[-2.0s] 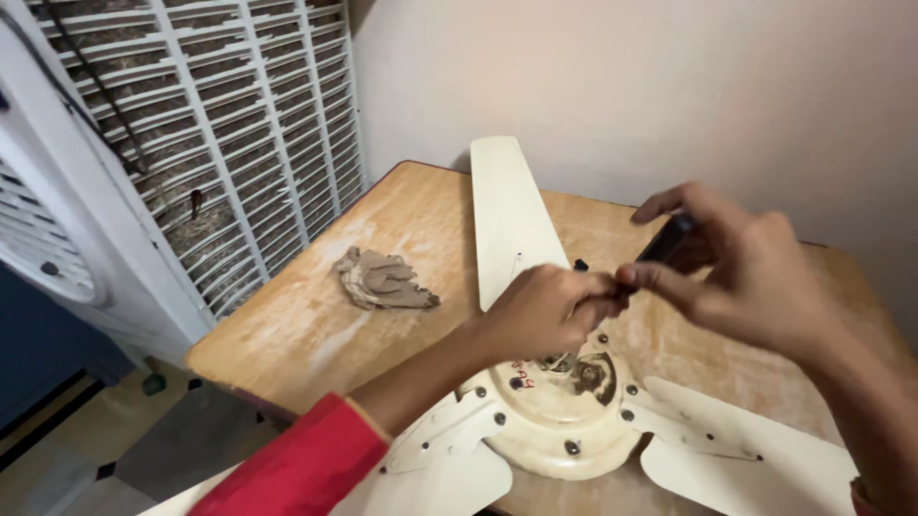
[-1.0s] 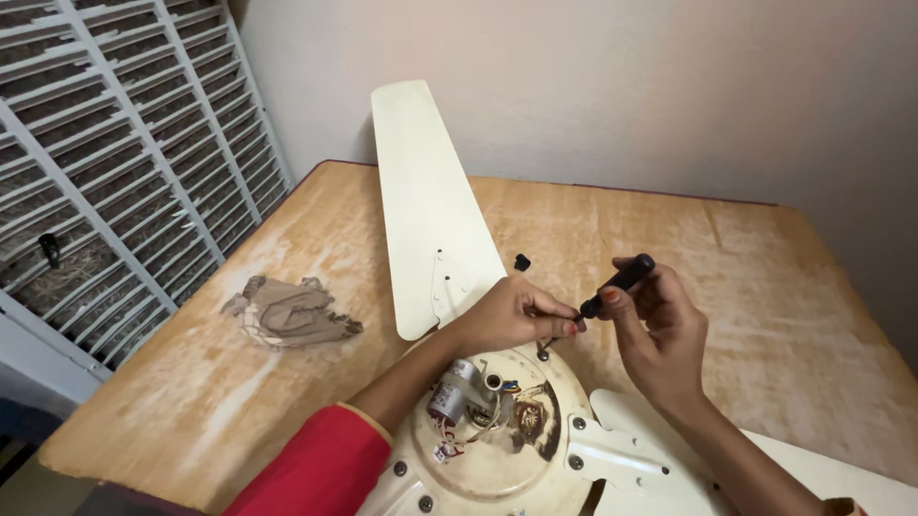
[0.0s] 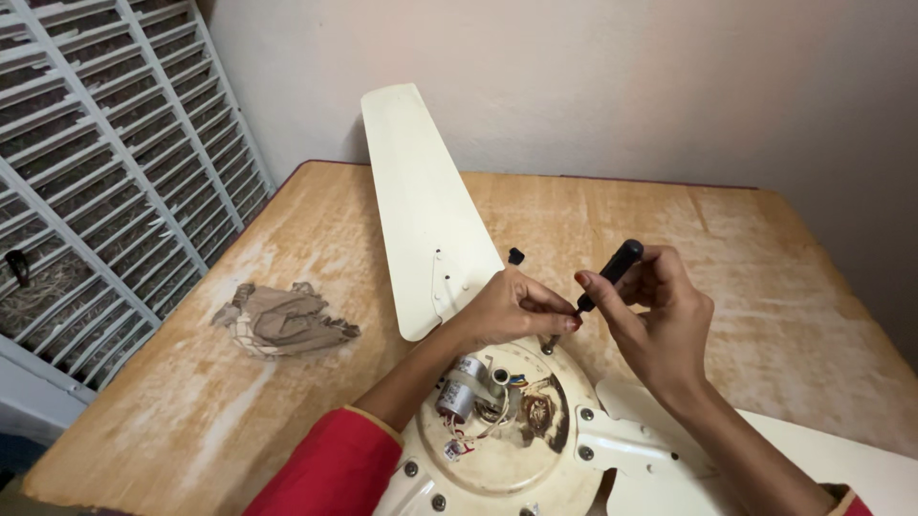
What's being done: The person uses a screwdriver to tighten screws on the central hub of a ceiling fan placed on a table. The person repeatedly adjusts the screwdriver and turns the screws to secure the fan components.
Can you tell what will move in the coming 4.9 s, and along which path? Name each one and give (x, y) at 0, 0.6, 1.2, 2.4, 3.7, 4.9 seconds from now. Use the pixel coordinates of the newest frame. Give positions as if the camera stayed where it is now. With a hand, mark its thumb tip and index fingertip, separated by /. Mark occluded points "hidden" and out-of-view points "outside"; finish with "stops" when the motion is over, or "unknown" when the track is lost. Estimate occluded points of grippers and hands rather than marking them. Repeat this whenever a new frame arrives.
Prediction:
black-handled screwdriver: (590, 298) (588, 296) (568, 292) (562, 294) stops
right hand: (589, 277)/(618, 267) (589, 274)/(608, 258) (566, 287)/(571, 256) (570, 272)/(564, 241) (562, 268)/(576, 236) (564, 270)/(575, 238)

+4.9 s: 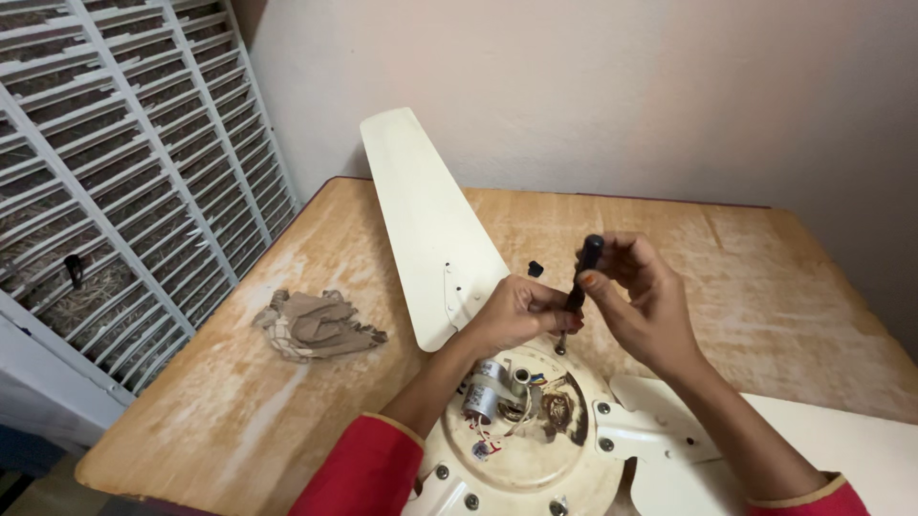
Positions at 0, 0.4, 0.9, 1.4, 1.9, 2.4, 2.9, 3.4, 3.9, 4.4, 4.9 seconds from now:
right hand: (582, 275)/(592, 246) (581, 284)/(578, 257) (570, 283)/(584, 266) (581, 282)/(582, 250) (574, 277)/(582, 245) (571, 241)/(575, 227) (532, 269)/(563, 265) (550, 269)/(572, 268) (583, 272)/(564, 273) (610, 287)/(563, 285) (601, 293)/(566, 287)

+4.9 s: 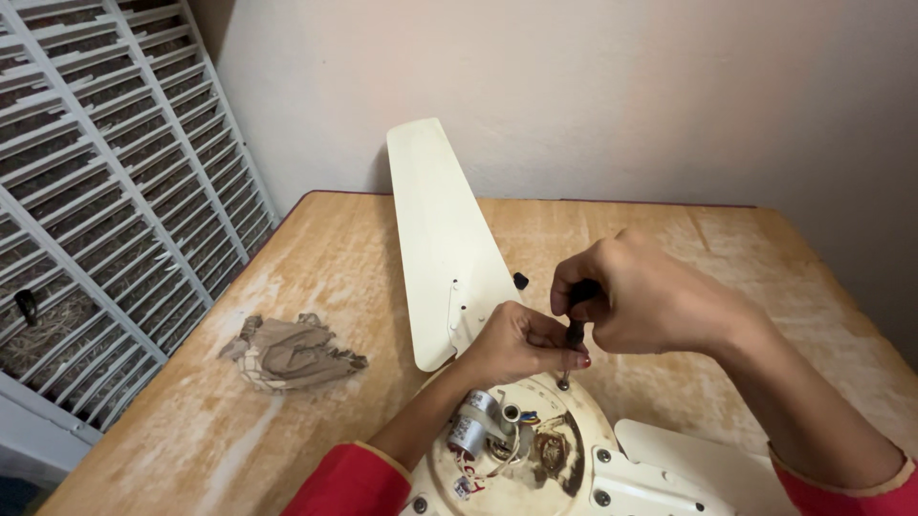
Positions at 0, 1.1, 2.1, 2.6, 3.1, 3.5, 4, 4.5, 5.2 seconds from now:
right hand: (606, 322)/(566, 315) (546, 286)/(582, 282) (591, 239)/(598, 302) (614, 301)/(576, 295) (599, 298)/(576, 295) (598, 297)/(576, 287) (603, 312)/(580, 311) (564, 307)/(592, 280) (572, 316)/(557, 305)

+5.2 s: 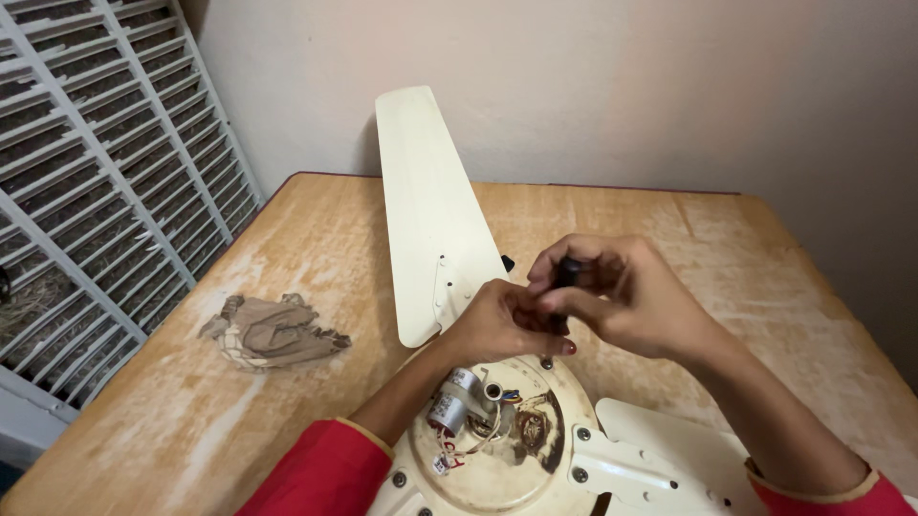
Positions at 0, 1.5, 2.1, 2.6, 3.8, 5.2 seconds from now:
right hand: (552, 295)/(538, 284) (547, 276)/(543, 264) (569, 294)/(549, 292) (553, 295)/(538, 277) (599, 295)/(557, 283) (579, 288)/(558, 273)

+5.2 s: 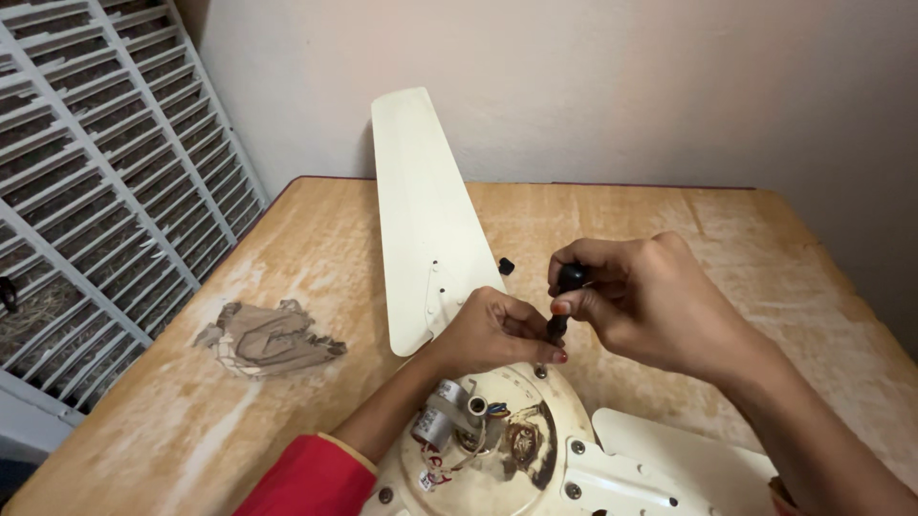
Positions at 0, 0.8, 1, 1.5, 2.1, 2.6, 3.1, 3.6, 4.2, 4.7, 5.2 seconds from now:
right hand: (575, 296)/(553, 280) (570, 318)/(531, 309) (568, 317)/(543, 305) (555, 315)/(551, 308) (578, 324)/(546, 316) (565, 300)/(554, 285) (552, 307)/(561, 293) (556, 298)/(564, 289) (542, 264)/(552, 291) (570, 209)/(584, 275) (563, 226)/(567, 281)

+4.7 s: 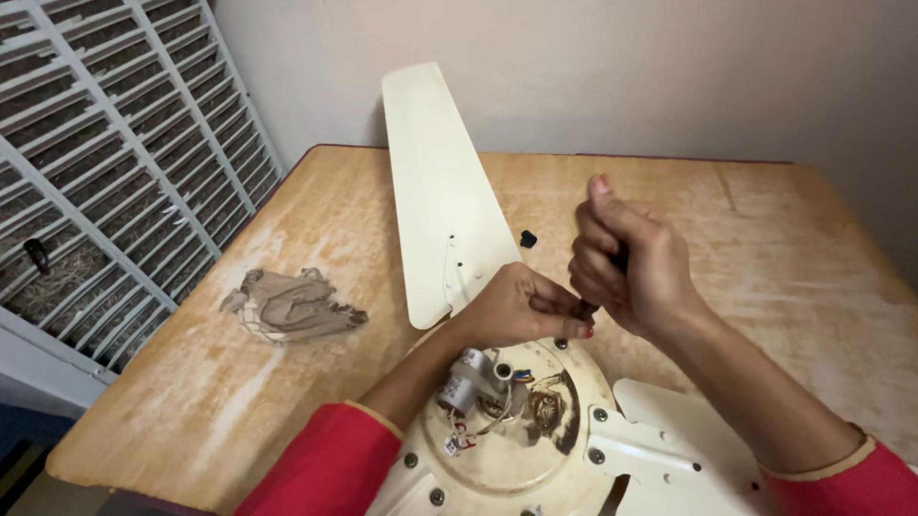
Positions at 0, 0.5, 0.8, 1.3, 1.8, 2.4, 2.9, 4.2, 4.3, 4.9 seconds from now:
black-handled screwdriver: (594, 294) (590, 293) (588, 292) (586, 295) (578, 287) stops
right hand: (608, 174)/(619, 244) (600, 191)/(601, 250) (582, 221)/(590, 286) (594, 291)/(581, 285) (581, 268)/(575, 247) (578, 262)/(558, 230) (584, 268)/(588, 244) (580, 264)/(583, 253) (575, 257)/(580, 247) (585, 273)/(578, 269)

